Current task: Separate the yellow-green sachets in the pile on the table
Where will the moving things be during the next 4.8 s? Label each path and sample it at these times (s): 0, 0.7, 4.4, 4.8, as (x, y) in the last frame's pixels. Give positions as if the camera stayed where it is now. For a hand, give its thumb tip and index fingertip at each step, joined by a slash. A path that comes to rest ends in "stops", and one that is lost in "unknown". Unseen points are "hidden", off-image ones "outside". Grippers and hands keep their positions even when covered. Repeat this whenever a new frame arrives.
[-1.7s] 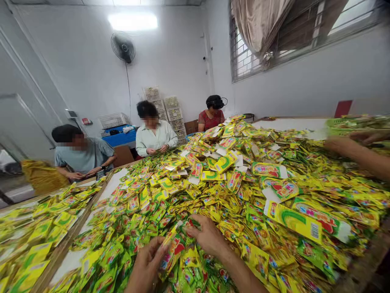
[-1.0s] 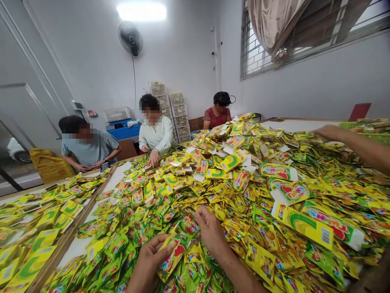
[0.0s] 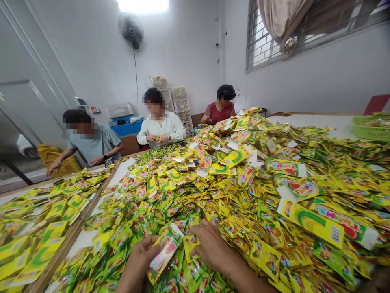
yellow-green watermelon carton: (165, 251) (170, 262) hidden hidden
yellow-green watermelon carton: hidden hidden (193, 195) (182, 258)
small yellow sachet: (191, 246) (180, 235) hidden hidden
left hand: (167, 239)/(166, 244) (177, 242)/(176, 240) (195, 197)/(195, 196) (181, 254)/(178, 227)
right hand: (194, 247)/(194, 240) (181, 237)/(196, 245) (241, 181)/(238, 171) (265, 274)/(248, 236)

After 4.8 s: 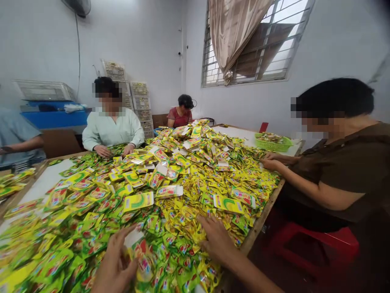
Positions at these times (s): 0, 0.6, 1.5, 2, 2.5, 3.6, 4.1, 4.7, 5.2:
yellow-green watermelon carton: (140, 254) (152, 274) (145, 283) (144, 280) (140, 292) (141, 291) (137, 292) (137, 286) hidden
small green sachet: hidden hidden hidden hidden (159, 258) (153, 256) (148, 255) hidden hidden
left hand: (140, 250)/(136, 227) (158, 261)/(156, 255) (149, 263)/(150, 260) (148, 263)/(150, 261) (149, 268)/(150, 265) (148, 267)/(150, 251) (145, 270)/(148, 254) (143, 266)/(150, 251) unknown
right hand: (205, 242)/(196, 219) (171, 229)/(174, 228) (177, 243)/(176, 241) (182, 231)/(180, 232) (173, 251)/(175, 257) (159, 253)/(161, 254) (152, 257)/(157, 258) (143, 276)/(145, 284) (188, 237)/(179, 217)

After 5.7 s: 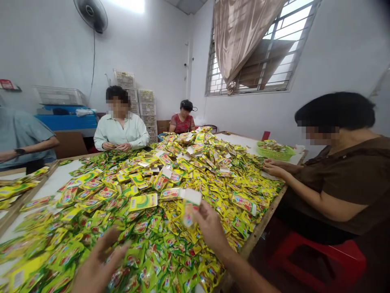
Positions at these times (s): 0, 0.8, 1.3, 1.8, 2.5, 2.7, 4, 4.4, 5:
yellow-green watermelon carton: (191, 208) (146, 268) outside (133, 275) outside outside outside (124, 289) hidden
left hand: (126, 246)/(117, 229) (150, 258)/(146, 250) (150, 292)/(152, 285) (134, 269)/(131, 266) (140, 275)/(141, 267) (141, 276)/(142, 265) (139, 280)/(144, 267) outside/(129, 285) (78, 242)/(75, 241)
right hand: (192, 211)/(188, 203) (184, 218)/(184, 225) (154, 283)/(156, 277) (152, 228)/(152, 225) (150, 261)/(147, 258) (151, 261)/(143, 260) (138, 282)/(136, 263) (129, 278)/(135, 252) (176, 245)/(171, 237)

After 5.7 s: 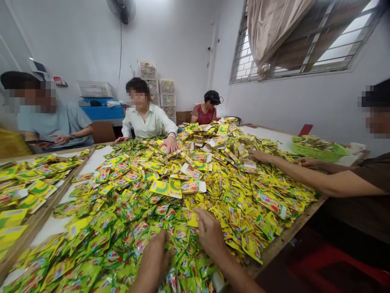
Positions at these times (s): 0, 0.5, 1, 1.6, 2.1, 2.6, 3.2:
yellow-green watermelon carton: (175, 188) (175, 188) (175, 188) (175, 188) (168, 180) (171, 207) (174, 247)
small yellow sachet: (192, 218) (177, 242) (171, 242) (200, 227) hidden hidden (196, 218)
left hand: (171, 252)/(171, 241) (166, 232)/(161, 240) (170, 241)/(170, 236) (175, 225)/(177, 208) (171, 186)/(165, 176) (164, 214)/(170, 209) (177, 243)/(176, 231)
right hand: (198, 220)/(190, 211) (180, 236)/(179, 237) unknown

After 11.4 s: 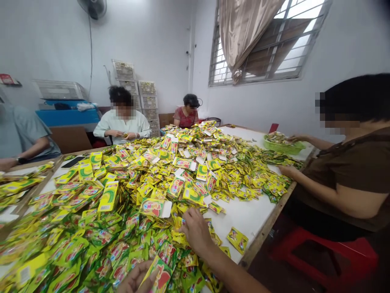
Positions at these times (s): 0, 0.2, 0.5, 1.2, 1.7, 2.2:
yellow-green watermelon carton: hidden (155, 281) (156, 283) (159, 286) (159, 287) (159, 290)
small yellow sachet: hidden hidden (193, 238) (173, 256) (168, 258) (169, 262)
right hand: (182, 224)/(185, 223) (191, 230)/(189, 233) (195, 241)/(198, 248) (172, 259)/(176, 255) (169, 260)/(175, 250) (168, 267)/(175, 247)

